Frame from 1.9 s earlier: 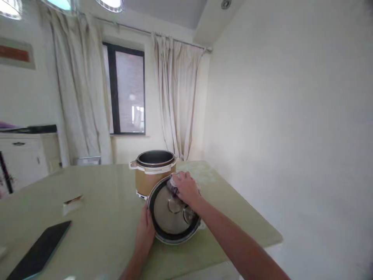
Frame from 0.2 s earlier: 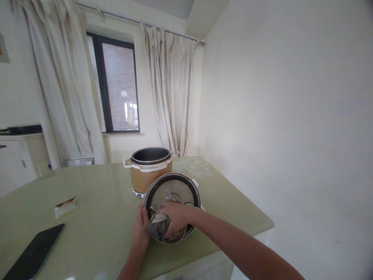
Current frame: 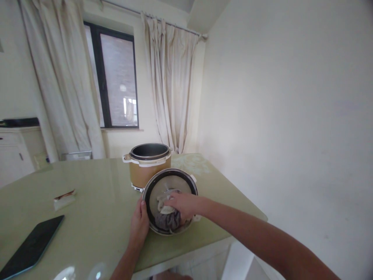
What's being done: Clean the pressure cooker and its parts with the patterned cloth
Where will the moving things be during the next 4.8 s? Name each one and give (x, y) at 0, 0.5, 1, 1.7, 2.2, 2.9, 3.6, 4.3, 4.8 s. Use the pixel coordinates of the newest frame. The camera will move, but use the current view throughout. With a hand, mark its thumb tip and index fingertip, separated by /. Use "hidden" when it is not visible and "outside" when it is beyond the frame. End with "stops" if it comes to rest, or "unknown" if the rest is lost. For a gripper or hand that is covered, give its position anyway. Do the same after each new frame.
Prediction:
round pressure cooker lid: (170, 201) (173, 204) (170, 202) (171, 203) (173, 204) (171, 201) (172, 203) (176, 206) (175, 207)
beige and purple patterned cloth: (168, 215) (152, 197) (157, 207) (164, 222) (168, 195) (189, 198) (190, 202) (184, 192) (154, 195)
right hand: (180, 226)/(163, 207) (155, 199)/(154, 181) unknown

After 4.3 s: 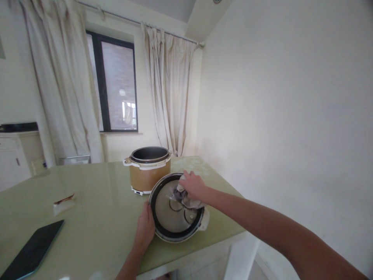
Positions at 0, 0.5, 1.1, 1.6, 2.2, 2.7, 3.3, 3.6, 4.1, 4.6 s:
round pressure cooker lid: (176, 208) (175, 209) (168, 206) (179, 189) (189, 174) (191, 173) stops
beige and purple patterned cloth: (184, 194) (155, 197) (185, 200) (215, 200) (206, 203) (204, 204) (204, 203) (203, 202) (208, 203) hidden
gold inner pot with black interior: (150, 156) (150, 156) (150, 156) (150, 156) (150, 156) (150, 156) (151, 155) (148, 141) (163, 214) (170, 215)
left hand: (150, 205)/(152, 198) (151, 205)/(150, 198) (142, 204)/(146, 199) unknown
right hand: (186, 190)/(181, 183) (157, 198)/(154, 184) (187, 192)/(180, 185) (223, 199)/(228, 196) (213, 202)/(218, 193) (212, 201)/(217, 193) (212, 201)/(216, 192) (212, 200)/(216, 192) (217, 199)/(224, 191) unknown

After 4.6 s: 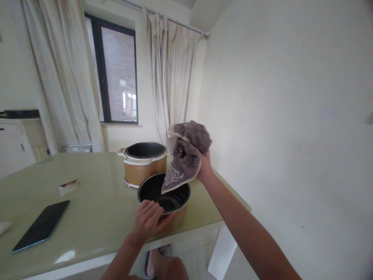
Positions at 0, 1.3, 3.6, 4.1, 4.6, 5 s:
beige and purple patterned cloth: hidden hidden hidden (166, 198) (169, 199) (158, 181)
gold inner pot with black interior: (164, 200) (166, 199) (167, 199) (169, 199) (165, 200) (157, 202)
left hand: (170, 211)/(164, 216) (147, 184)/(150, 171) (147, 185)/(152, 174) (163, 179)/(161, 181) (159, 206)/(171, 203) (160, 192)/(166, 199)

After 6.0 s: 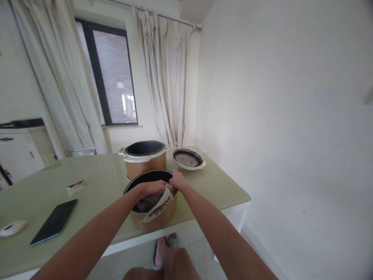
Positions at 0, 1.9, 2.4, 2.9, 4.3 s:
beige and purple patterned cloth: (156, 203) (168, 194) (171, 192) (165, 193) (161, 197)
gold inner pot with black interior: (152, 200) (164, 190) (166, 188) (164, 189) (164, 190)
left hand: (172, 190)/(170, 196) (169, 202)/(171, 183) (168, 203)/(173, 181) (165, 203)/(168, 182) (151, 207)/(160, 185)
right hand: (171, 181)/(172, 174) (180, 175)/(181, 167) (185, 180)/(180, 173) (182, 181)/(180, 173) (183, 177)/(178, 169)

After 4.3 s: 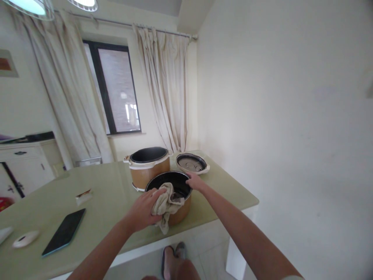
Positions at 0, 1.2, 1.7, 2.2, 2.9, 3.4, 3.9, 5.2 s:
beige and purple patterned cloth: (166, 204) (167, 176) (171, 180) (169, 178) (171, 171) (166, 162) (165, 167) (168, 168)
gold inner pot with black interior: (169, 197) (168, 208) stops
left hand: (157, 214)/(165, 191) (154, 158)/(152, 161) (152, 167)/(150, 163) (139, 165)/(150, 156) (141, 163)/(134, 168) (135, 157)/(132, 149) (139, 140)/(136, 135) unknown
right hand: (187, 182)/(182, 175) (178, 160)/(179, 155) (190, 150)/(190, 145) (183, 169)/(189, 170) (195, 138)/(196, 133) (190, 130)/(189, 121) (195, 137)/(195, 129) (195, 129)/(194, 133)

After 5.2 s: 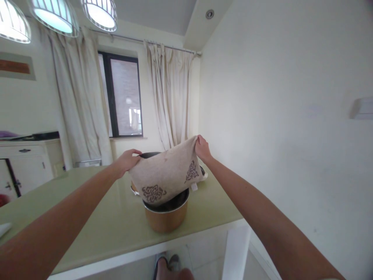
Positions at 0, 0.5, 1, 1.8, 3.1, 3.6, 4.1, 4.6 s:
beige and purple patterned cloth: (167, 173) (170, 164) (165, 170) (168, 165) (171, 167) (163, 160) (169, 186) (167, 167)
right hand: (195, 137)/(194, 141) (197, 131)/(192, 131) (193, 130)/(192, 130) (194, 129)/(188, 128) (170, 137)/(169, 133) (177, 134)/(174, 129) (173, 159)/(175, 154) (176, 158)/(174, 158)

